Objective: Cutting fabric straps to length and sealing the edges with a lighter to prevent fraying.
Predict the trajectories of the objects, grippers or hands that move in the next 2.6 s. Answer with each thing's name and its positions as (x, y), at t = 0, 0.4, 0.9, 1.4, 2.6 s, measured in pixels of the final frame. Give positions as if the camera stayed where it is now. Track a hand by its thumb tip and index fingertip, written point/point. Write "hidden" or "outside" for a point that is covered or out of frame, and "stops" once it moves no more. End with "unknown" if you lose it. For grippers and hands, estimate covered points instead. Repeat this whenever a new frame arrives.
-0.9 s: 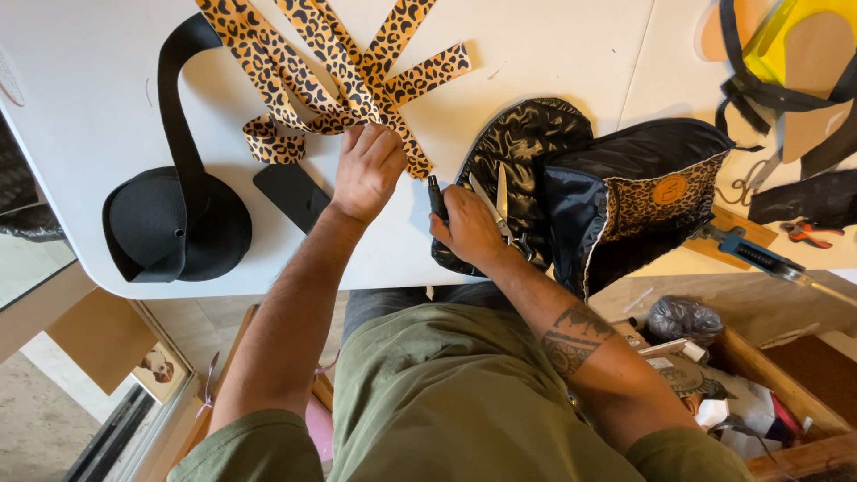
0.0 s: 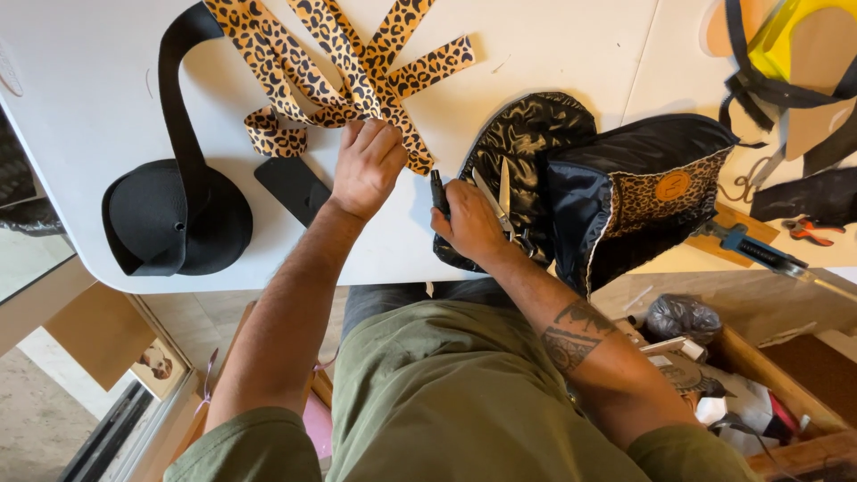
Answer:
left hand: (409, 138)/(396, 159) (411, 137)/(398, 157) (409, 137)/(397, 159) (410, 144)/(397, 163) (392, 144)/(410, 149)

